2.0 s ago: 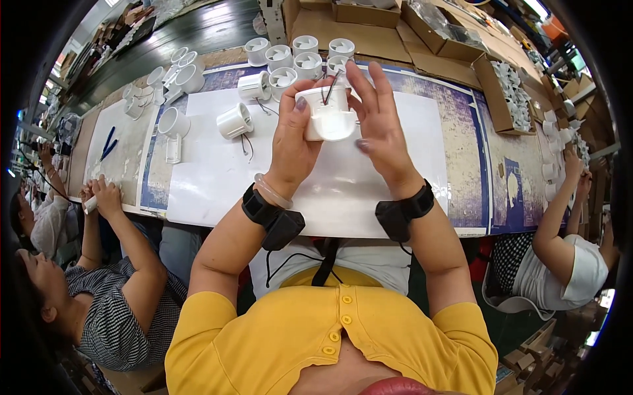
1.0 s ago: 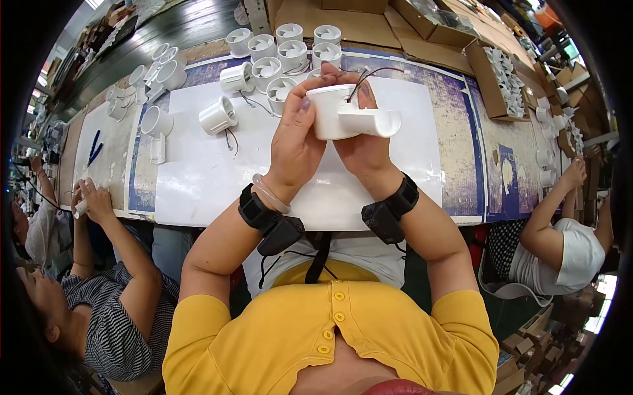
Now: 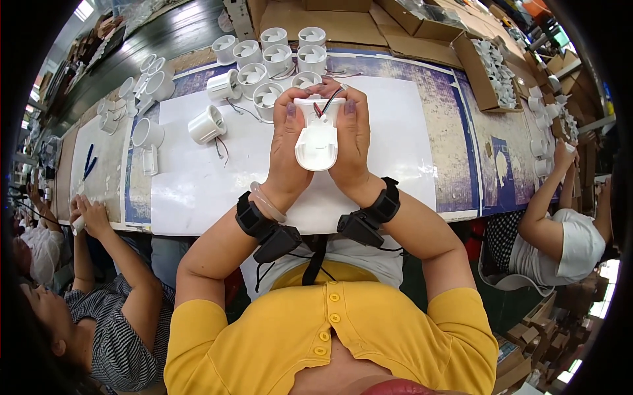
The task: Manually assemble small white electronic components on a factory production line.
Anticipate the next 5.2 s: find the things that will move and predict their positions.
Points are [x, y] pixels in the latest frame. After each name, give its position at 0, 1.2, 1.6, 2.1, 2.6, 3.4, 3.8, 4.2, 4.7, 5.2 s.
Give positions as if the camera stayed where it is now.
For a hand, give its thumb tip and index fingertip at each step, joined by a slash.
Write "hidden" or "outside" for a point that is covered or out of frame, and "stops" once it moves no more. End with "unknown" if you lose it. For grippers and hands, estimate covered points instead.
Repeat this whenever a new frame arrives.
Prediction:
white handheld fan housing with wired insert: [318, 126] [297, 120] [303, 121] [303, 118] [327, 109] [354, 114] [321, 110] [308, 113] [297, 131] [104, 146]
left hand: [289, 107]/[307, 88] [257, 106]/[298, 88] [276, 110]/[294, 91] [305, 112]/[289, 83] [339, 131]/[303, 79] [336, 137]/[325, 92] [316, 111]/[309, 78] [292, 115]/[286, 82] [315, 160]/[285, 99] [118, 145]/[103, 148]
right hand: [351, 104]/[328, 92] [285, 147]/[302, 85] [296, 129]/[310, 95] [318, 113]/[312, 89] [349, 82]/[325, 78] [379, 81]/[356, 82] [342, 94]/[330, 71] [315, 131]/[310, 95] [309, 141]/[301, 107] [357, 85]/[329, 76]

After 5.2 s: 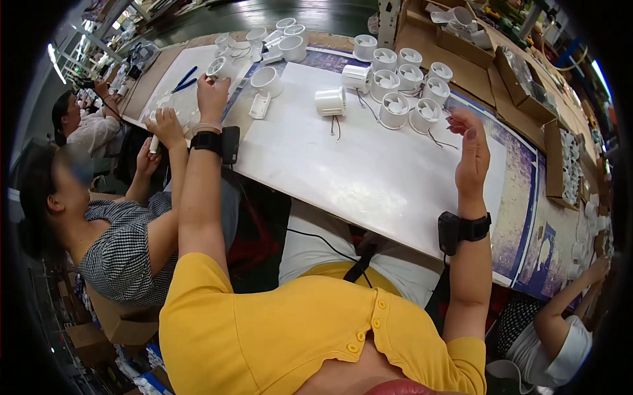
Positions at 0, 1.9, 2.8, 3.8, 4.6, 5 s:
white handheld fan housing with wired insert: [220, 69] [232, 74] stops
white handheld fan housing with grille: [266, 82] [317, 72] [420, 123] [415, 109] [401, 102] [408, 101]
white fan motor insert with wires: [425, 116] [435, 127] [462, 119] [487, 115] [500, 122] [483, 119]
left hand: [233, 76]/[215, 71] [318, 97]/[318, 79] [414, 150]/[414, 105] [385, 117]/[411, 86] [401, 133]/[413, 102] [397, 123]/[405, 90]
right hand: [476, 131]/[456, 114] [430, 126]/[441, 114] [495, 122]/[460, 105] [511, 123]/[491, 108] [503, 131]/[507, 113] [477, 127]/[496, 111]

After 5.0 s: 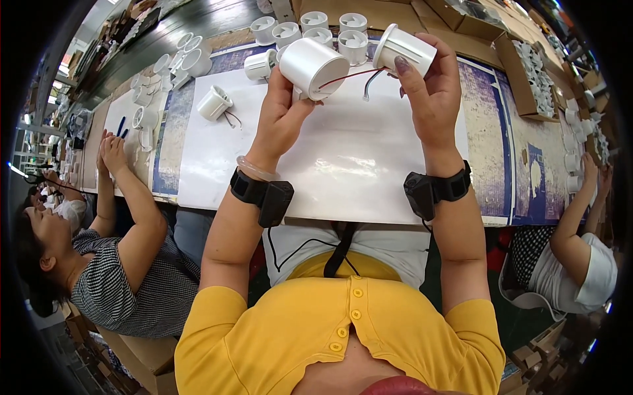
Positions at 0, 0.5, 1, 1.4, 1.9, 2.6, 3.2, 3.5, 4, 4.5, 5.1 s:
white handheld fan housing with grille: [314, 69] [315, 70] [314, 64] [314, 60] [333, 76] [343, 86] [336, 78] [339, 78] [339, 76] [334, 75] [328, 72]
white fan motor insert with wires: [405, 53] [396, 60] [380, 62] [365, 72] [384, 88] [366, 126] [381, 120] [372, 127] [367, 132] [364, 130] [370, 135]
left hand: [309, 98]/[304, 59] [306, 98]/[295, 53] [310, 92]/[294, 53] [315, 86]/[299, 57] [337, 102]/[326, 81] [341, 110]/[331, 87] [336, 101]/[323, 78] [334, 102]/[320, 76] [337, 100]/[322, 74] [332, 100]/[317, 74] [325, 96]/[313, 78]
right hand: [398, 66]/[417, 38] [385, 64]/[403, 41] [366, 71]/[386, 46] [363, 84]/[381, 58] [374, 98]/[394, 79] [359, 129]/[356, 119] [367, 108]/[367, 97] [363, 108]/[361, 95] [352, 101]/[344, 102] [347, 103]/[338, 104] [362, 101]/[362, 95]

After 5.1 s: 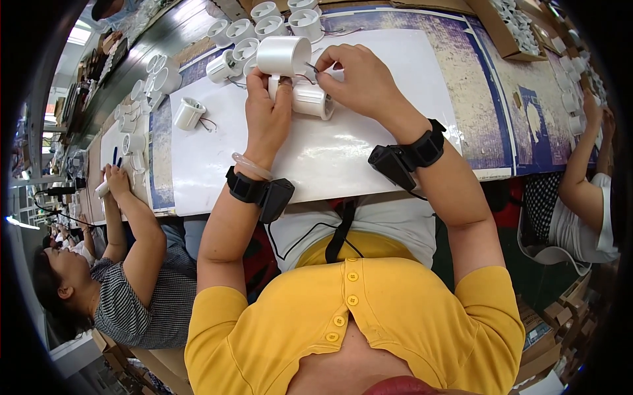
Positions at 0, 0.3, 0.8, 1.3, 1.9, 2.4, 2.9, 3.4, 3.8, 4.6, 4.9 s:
white handheld fan housing with grille: [284, 56] [287, 59] [297, 67] [302, 68] [302, 69] [306, 71] [310, 69] [308, 67] [310, 71] [305, 68] [297, 62]
white fan motor insert with wires: [312, 102] [312, 102] [312, 102] [312, 102] [312, 102] [312, 102] [312, 102] [312, 102] [312, 102] [312, 102] [331, 91]
left hand: [286, 80]/[272, 66] [293, 84]/[288, 66] [301, 94]/[293, 66] [294, 95]/[294, 66] [296, 91]/[291, 64] [296, 90]/[291, 63] [302, 87]/[304, 65] [300, 85]/[306, 64] [302, 88]/[307, 67] [299, 88]/[293, 63] [290, 83]/[284, 57]
right hand: [323, 75]/[324, 70] [316, 72]/[312, 63] [315, 77]/[310, 70] [318, 79]/[312, 73] [315, 82]/[311, 74] [317, 86]/[313, 78] [324, 85]/[316, 78] [324, 84]/[316, 78] [325, 90]/[316, 82] [330, 75]/[325, 55] [327, 89]/[324, 67]

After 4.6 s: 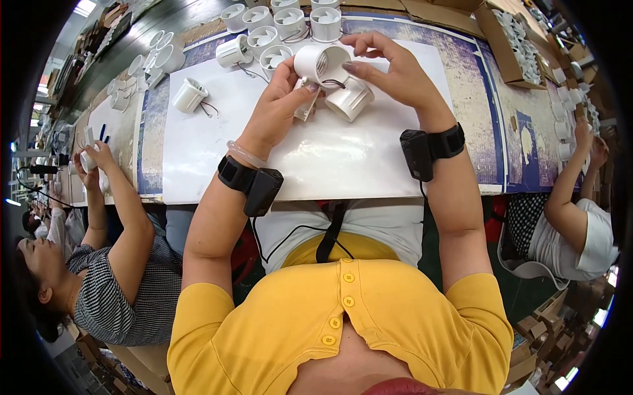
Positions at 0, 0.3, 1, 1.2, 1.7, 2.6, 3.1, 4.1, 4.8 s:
white handheld fan housing with grille: [321, 65] [315, 58] [333, 76] [339, 86] [345, 91] [346, 92] [347, 93] [349, 95] [354, 89]
white fan motor insert with wires: [349, 99] [345, 92] [359, 61] [350, 68] [354, 66] [352, 68] [348, 73] [347, 83] [365, 67]
left hand: [314, 84]/[309, 58] [306, 77]/[302, 51] [324, 92]/[320, 68] [321, 95]/[322, 71] [334, 100]/[328, 92] [331, 98]/[327, 98] [335, 108]/[324, 105] [335, 119]/[334, 115] [303, 59]/[319, 62]
right hand: [347, 76]/[345, 56] [341, 90]/[338, 67] [354, 76]/[338, 43] [347, 84]/[331, 51] [346, 79]/[332, 48] [346, 83]/[330, 55] [341, 83]/[324, 59] [351, 102]/[323, 78] [373, 102]/[333, 55]

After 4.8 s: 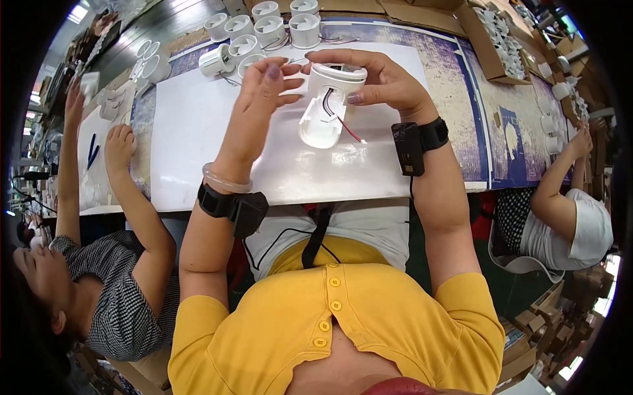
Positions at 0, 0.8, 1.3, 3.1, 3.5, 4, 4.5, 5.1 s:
white handheld fan housing with grille: [332, 94] [319, 90] [321, 94] [326, 89] [327, 90] [326, 91] [327, 93] [319, 79]
left hand: [282, 65]/[299, 67] [294, 53]/[334, 67] [298, 53]/[333, 64] [332, 109]/[329, 62] [325, 105]/[328, 61] [334, 110]/[328, 66] [332, 109]/[328, 69] [329, 101]/[320, 62]
right hand: [350, 106]/[311, 61] [322, 58]/[300, 56] [321, 67]/[301, 61] [343, 73]/[345, 68] [342, 79]/[342, 73] [335, 77]/[336, 77] [338, 69]/[341, 65] [361, 45]/[352, 34]

